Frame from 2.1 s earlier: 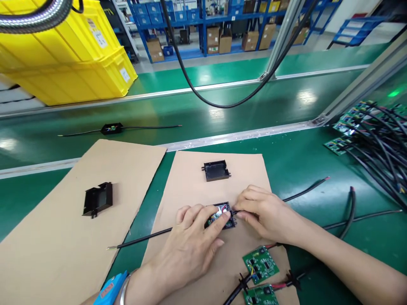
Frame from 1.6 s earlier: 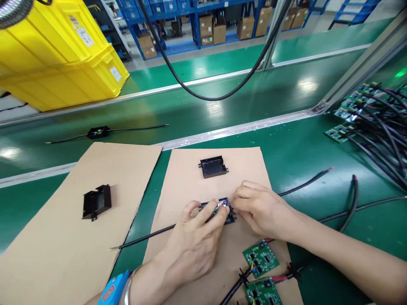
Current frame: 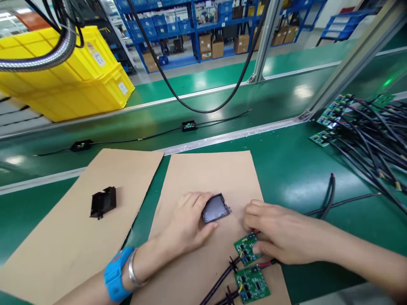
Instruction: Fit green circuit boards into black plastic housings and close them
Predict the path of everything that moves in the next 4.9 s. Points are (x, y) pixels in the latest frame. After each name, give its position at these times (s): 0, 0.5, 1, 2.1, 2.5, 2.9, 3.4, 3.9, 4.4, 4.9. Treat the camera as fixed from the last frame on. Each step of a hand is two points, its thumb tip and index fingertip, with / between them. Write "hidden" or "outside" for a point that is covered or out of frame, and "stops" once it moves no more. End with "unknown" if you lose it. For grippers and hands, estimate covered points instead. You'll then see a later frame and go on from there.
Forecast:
black plastic housing: (215, 208) (214, 210) (214, 218) (213, 215) (213, 216) (214, 215) (215, 219) (221, 215) stops
green circuit board with cables: (249, 248) (224, 228) (213, 215) (214, 216) (213, 216) (213, 215) (216, 220) (222, 215) stops
left hand: (214, 220)/(214, 194) (223, 232)/(224, 235) (210, 229)/(207, 210) (194, 216)/(199, 222) (188, 224)/(196, 223) (193, 217)/(198, 218) (191, 213)/(197, 221) (213, 234)/(226, 222) (211, 229)/(222, 226) (208, 232)/(221, 227)
right hand: (262, 244)/(261, 239) (242, 219)/(240, 216) (220, 214)/(214, 216) (217, 208)/(217, 213) (216, 209)/(218, 214) (212, 217)/(212, 210) (205, 210)/(204, 208) (227, 226)/(218, 210) (235, 229)/(223, 197) (238, 206)/(242, 215)

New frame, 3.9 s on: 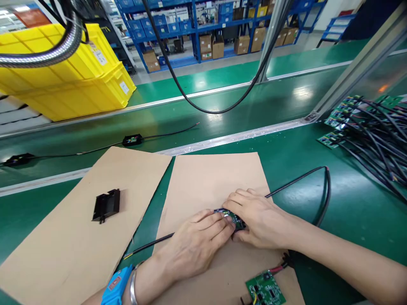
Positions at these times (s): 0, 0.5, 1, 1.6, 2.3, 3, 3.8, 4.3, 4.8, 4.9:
black plastic housing: (231, 220) (228, 216) (226, 216) (224, 216) (227, 216) (230, 209) (234, 214) (229, 212) (240, 211) (242, 211)
green circuit board with cables: (231, 219) (222, 208) (218, 210) (216, 213) (223, 213) (229, 202) (236, 210) (228, 209) (246, 208) (249, 208)
left hand: (223, 241)/(236, 227) (221, 235)/(232, 231) (217, 237)/(231, 233) (219, 238)/(230, 233) (216, 242)/(231, 232) (215, 243)/(229, 234) (223, 244)/(231, 234) (221, 244)/(232, 238) (225, 238)/(238, 217) (226, 237)/(236, 218)
right hand: (237, 231)/(227, 215) (246, 235)/(233, 201) (249, 210)/(254, 220) (254, 211)/(255, 226) (250, 214)/(247, 222) (251, 216)/(243, 217) (249, 218)/(243, 215) (242, 217)/(245, 215) (246, 223)/(245, 218) (246, 223)/(247, 219)

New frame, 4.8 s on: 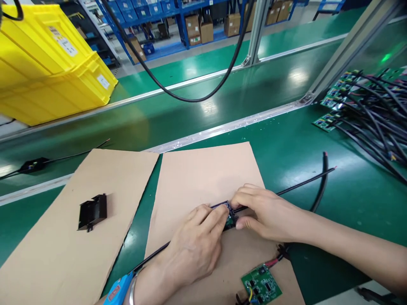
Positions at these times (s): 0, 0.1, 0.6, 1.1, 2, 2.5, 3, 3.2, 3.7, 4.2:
black plastic housing: (223, 215) (227, 214) (233, 208) (237, 217) (181, 112) (135, 109) stops
green circuit board with cables: (226, 216) (230, 215) (233, 207) (237, 217) (181, 112) (135, 109) stops
black plastic housing: (93, 212) (93, 212) (93, 212) (93, 212) (93, 212) (87, 218) (193, 260) (221, 280) (221, 280) (206, 250)
green circuit board with cables: (261, 285) (261, 285) (261, 285) (261, 285) hidden hidden hidden (242, 234) (223, 224) (217, 227)
left hand: (218, 236)/(230, 213) (218, 235)/(229, 214) (215, 236)/(233, 217) (202, 226)/(217, 204) (167, 124)/(166, 122) (94, 212)/(92, 192) (190, 258)/(214, 223) (213, 242)/(235, 216) (216, 235)/(209, 248) (218, 246)/(211, 231)
right hand: (238, 219)/(237, 214) (239, 219)/(239, 215) (242, 215)/(239, 214) (250, 215)/(244, 212) (251, 94)/(244, 91) unknown

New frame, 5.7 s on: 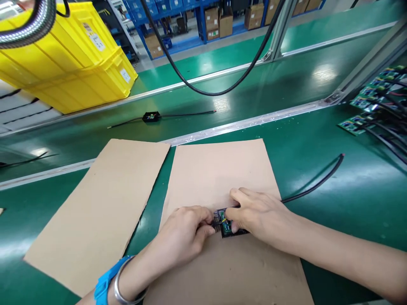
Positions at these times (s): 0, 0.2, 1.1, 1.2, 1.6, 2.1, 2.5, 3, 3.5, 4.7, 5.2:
black plastic housing: (231, 223) (234, 223) (238, 233) (238, 233) (244, 225) (237, 217) (235, 216) (232, 216) (235, 211) (236, 215) (242, 219)
green circuit board with cables: (230, 223) (232, 223) (237, 232) (236, 232) (244, 224) (238, 217) (236, 216) (233, 216) (235, 210) (236, 213) (242, 218)
left hand: (208, 227)/(210, 231) (211, 223)/(215, 231) (210, 224)/(214, 225) (214, 228)/(218, 227) (235, 239)/(244, 225) (228, 236)/(242, 228) (230, 235)/(241, 229) (231, 235)/(240, 231) (235, 241)/(243, 231) (233, 240)/(251, 232) (229, 239)/(251, 224)
right hand: (237, 219)/(240, 226) (236, 218)/(239, 226) (222, 222)/(223, 211) (225, 225)/(227, 209) (250, 235)/(241, 216) (269, 219)/(255, 204) (269, 215)/(265, 225) (266, 212)/(265, 227) (261, 214)/(261, 224) (264, 215)/(254, 213) (264, 216)/(256, 216)

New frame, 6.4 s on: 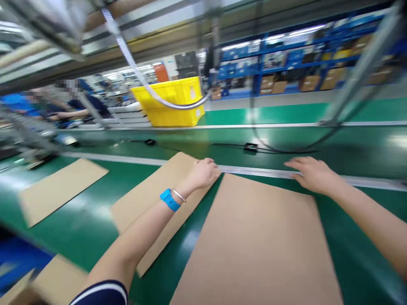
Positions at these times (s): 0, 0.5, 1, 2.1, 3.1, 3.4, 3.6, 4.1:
black plastic housing: hidden hidden hidden outside (198, 207) (203, 197) (202, 200) (202, 200)
black plastic housing: hidden hidden hidden outside (194, 221) (206, 218) (219, 272) (242, 286)
black plastic housing: hidden hidden hidden outside (189, 224) (184, 222) (181, 220) (181, 220)
black plastic housing: hidden hidden hidden outside (250, 261) (254, 258) (254, 261) (248, 246)
black plastic housing: hidden hidden hidden hidden (248, 243) (258, 233) (264, 229) (291, 232)
left hand: (222, 175)/(221, 168) outside outside outside (180, 219)/(194, 215) (199, 209)/(206, 209) (212, 248)/(221, 251) (245, 259)/(248, 262)

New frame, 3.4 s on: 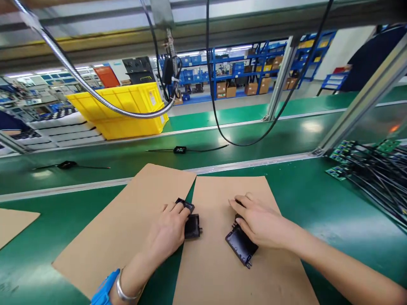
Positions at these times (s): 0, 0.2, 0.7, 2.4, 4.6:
black plastic housing: (192, 226) (216, 274) (238, 275) hidden hidden
black plastic housing: (242, 244) (242, 247) (235, 236) hidden hidden
black plastic housing: (240, 220) (244, 215) (262, 209) stops
bunch of green circuit boards with cables: hidden hidden hidden outside (294, 231)
left hand: (183, 219)/(190, 217) (205, 254)/(213, 252) (235, 249)/(238, 251) (368, 214)/(349, 205) unknown
right hand: (239, 222)/(230, 202) (237, 225)/(229, 201) (257, 199)/(248, 189) outside (294, 235)/(274, 206)

